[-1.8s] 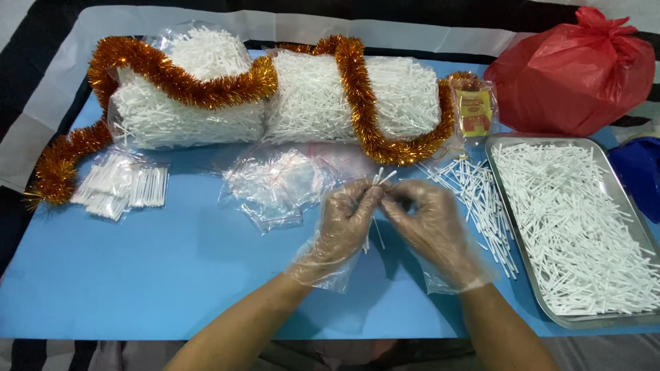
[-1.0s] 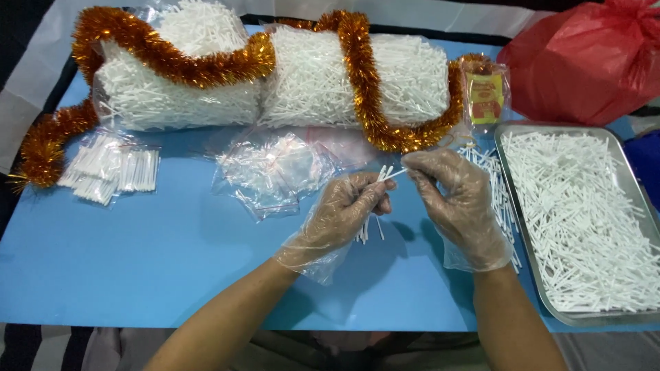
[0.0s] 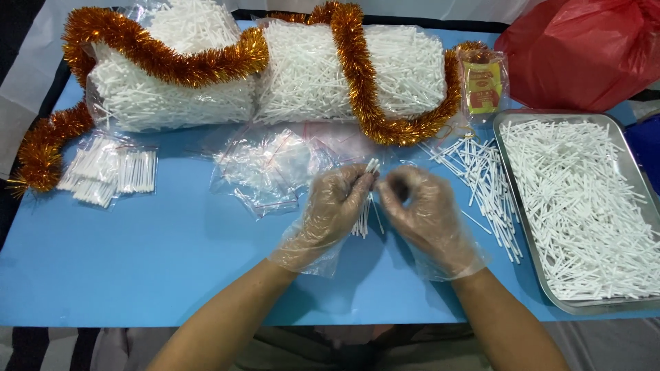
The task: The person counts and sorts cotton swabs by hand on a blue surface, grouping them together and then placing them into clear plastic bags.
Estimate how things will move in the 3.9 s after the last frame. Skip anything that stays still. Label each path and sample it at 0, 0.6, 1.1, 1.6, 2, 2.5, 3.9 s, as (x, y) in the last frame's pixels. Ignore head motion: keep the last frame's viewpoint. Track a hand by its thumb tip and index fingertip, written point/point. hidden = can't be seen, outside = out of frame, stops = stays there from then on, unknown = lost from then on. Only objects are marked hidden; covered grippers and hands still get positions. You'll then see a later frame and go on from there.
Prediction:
left hand: (370, 176)/(378, 180) (371, 177)/(381, 181) (370, 167)/(382, 172) (373, 165)/(388, 170) (373, 172)/(387, 174) (380, 177)/(393, 180) (372, 158)/(378, 175)
right hand: (373, 187)/(380, 189) (407, 162)/(407, 168) (365, 188)/(362, 206) (360, 193)/(359, 211) (365, 198)/(367, 208) (471, 235)/(479, 230) (352, 177)/(355, 192)

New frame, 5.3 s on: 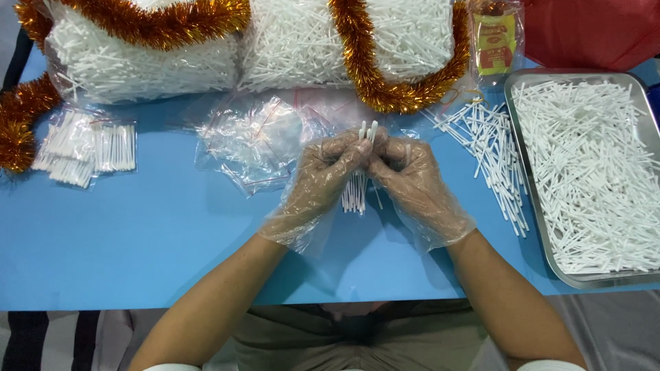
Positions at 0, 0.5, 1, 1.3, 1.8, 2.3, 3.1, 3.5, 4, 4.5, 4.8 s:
small bunch of cotton swabs: (367, 138) (370, 142) (360, 132) (356, 130) (351, 126) (352, 128) (363, 139) (356, 135) (362, 140) (367, 142) (368, 143)
single cotton swab: hidden hidden hidden hidden hidden hidden hidden (435, 119) (385, 149) (377, 147) hidden
left hand: (382, 133)/(391, 142) (383, 141)/(381, 123) (369, 138)/(378, 129) (364, 136)/(374, 127) (358, 131)/(365, 121) (358, 132)/(370, 129) (372, 141)/(378, 154) (362, 135)/(371, 143) (373, 137)/(377, 151) (376, 144)/(379, 164) (385, 141)/(390, 153)
right hand: (349, 151)/(351, 167) (343, 151)/(350, 168) (356, 150)/(355, 150) (378, 130)/(377, 136) (361, 192)/(377, 197) (373, 189)/(382, 190) (467, 118)/(464, 111) (427, 110)/(428, 105) (380, 140)/(382, 118) (370, 140)/(371, 127) (370, 143)/(372, 134)

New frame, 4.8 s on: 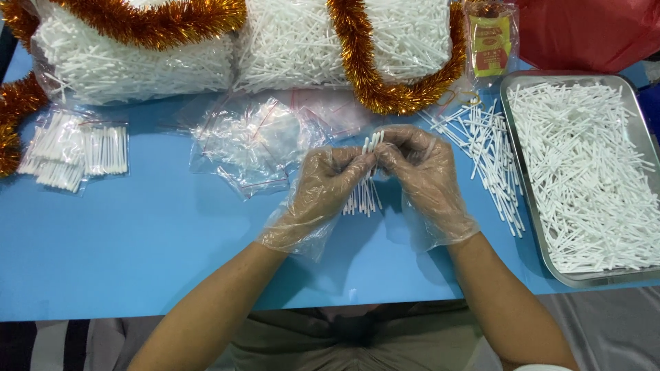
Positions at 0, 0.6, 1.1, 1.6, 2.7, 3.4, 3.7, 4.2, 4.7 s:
small bunch of cotton swabs: (372, 147) (374, 167) hidden hidden hidden hidden hidden hidden hidden
small clear plastic bag: hidden hidden hidden hidden hidden hidden (242, 145) (333, 117) (339, 122)
left hand: (391, 146)/(395, 158) (371, 170)/(358, 192) (335, 175)/(320, 193) (342, 180)/(334, 187) (254, 109)/(250, 115) (227, 135)/(220, 141) (236, 128)/(227, 136) (308, 104)/(320, 134) (322, 109)/(329, 124)
right hand: (374, 148)/(376, 138) (359, 168)/(362, 172) (384, 164)/(388, 164) (373, 180)/(369, 183) (351, 149)/(353, 150) (289, 186)/(302, 190) (303, 154)/(319, 170) (369, 136)/(373, 132) (359, 137)/(352, 128)

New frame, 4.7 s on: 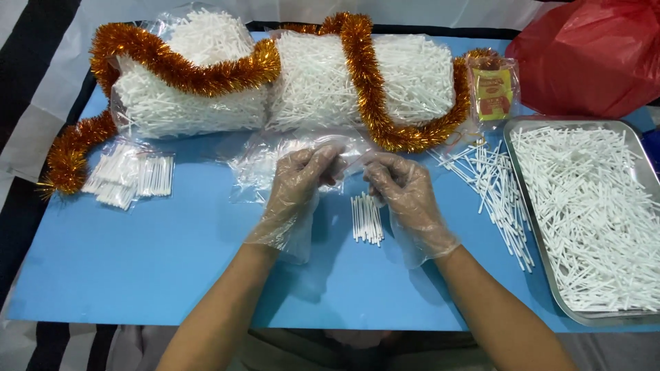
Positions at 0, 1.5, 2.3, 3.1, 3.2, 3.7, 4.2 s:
small clear plastic bag: (351, 157) (358, 157) (353, 151) (343, 164) (343, 163) (349, 165) (332, 162)
left hand: (335, 146)/(342, 159) (358, 169)/(361, 155) (357, 168)/(363, 180) (355, 165)/(368, 160) (366, 175)/(372, 168) (362, 173)/(363, 147) (359, 166)/(347, 137)
right hand: (368, 170)/(362, 162) (366, 174)/(363, 187) (380, 164)/(377, 176) (356, 174)/(361, 165) (356, 171)/(359, 165) (363, 173)/(374, 175) (346, 199)/(335, 171)

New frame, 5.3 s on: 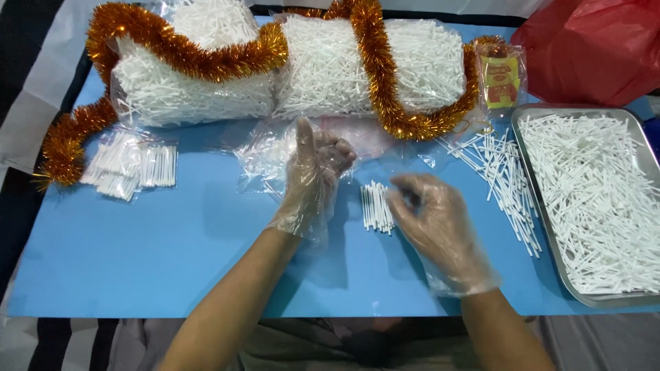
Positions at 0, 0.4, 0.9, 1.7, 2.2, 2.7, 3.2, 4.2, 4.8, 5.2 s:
small clear plastic bag: (320, 148) (316, 154) (312, 156) (313, 157) (313, 153) (320, 151) (319, 153) (334, 153) stops
few cotton swabs: hidden hidden (379, 203) (356, 187) (332, 170) (338, 177) (322, 156) (331, 148) (333, 148) (328, 152)
left hand: (297, 121)/(334, 138) (300, 124)/(334, 139) (295, 124)/(333, 140) (291, 123)/(340, 136) (339, 134)/(351, 127) (328, 143)/(342, 130) (338, 145)/(356, 133) (348, 147)/(370, 138) (360, 140)/(361, 155) (360, 142)/(366, 148)
right hand: (382, 195)/(387, 188) (376, 222)/(394, 219) (390, 214)/(394, 220) (364, 199)/(367, 207) (325, 176)/(337, 182) (337, 182)/(340, 178) (341, 171)/(344, 171) (348, 176)/(351, 175) (353, 179)/(365, 151) (351, 171)/(367, 157)

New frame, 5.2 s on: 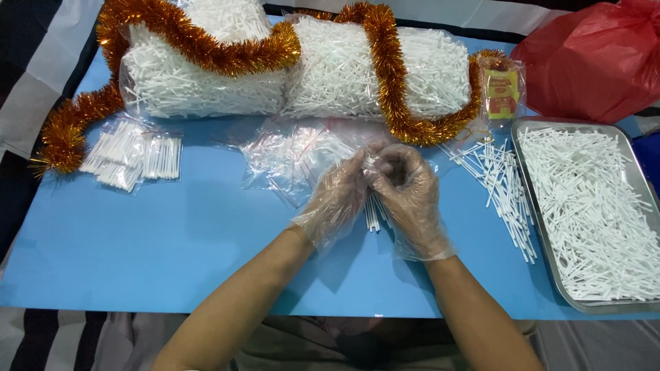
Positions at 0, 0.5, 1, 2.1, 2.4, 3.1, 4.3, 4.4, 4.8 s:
few cotton swabs: hidden (392, 207) (384, 202) (377, 196) (380, 195) (384, 193) (375, 184) (374, 185) (372, 178)
left hand: (376, 140)/(379, 146) (356, 140)/(376, 133) (355, 139)/(372, 133) (359, 143)/(387, 134) (365, 145)/(392, 138) (370, 146)/(389, 143) (363, 136)/(380, 145) (365, 134)/(382, 146) (374, 139)/(392, 147)
right hand: (362, 169)/(379, 156) (389, 218)/(406, 211) (396, 218)/(400, 220) (390, 212)/(385, 219) (388, 207)/(389, 220) (394, 203)/(391, 218) (378, 191)/(381, 204) (376, 189)/(380, 205) (370, 180)/(373, 195)

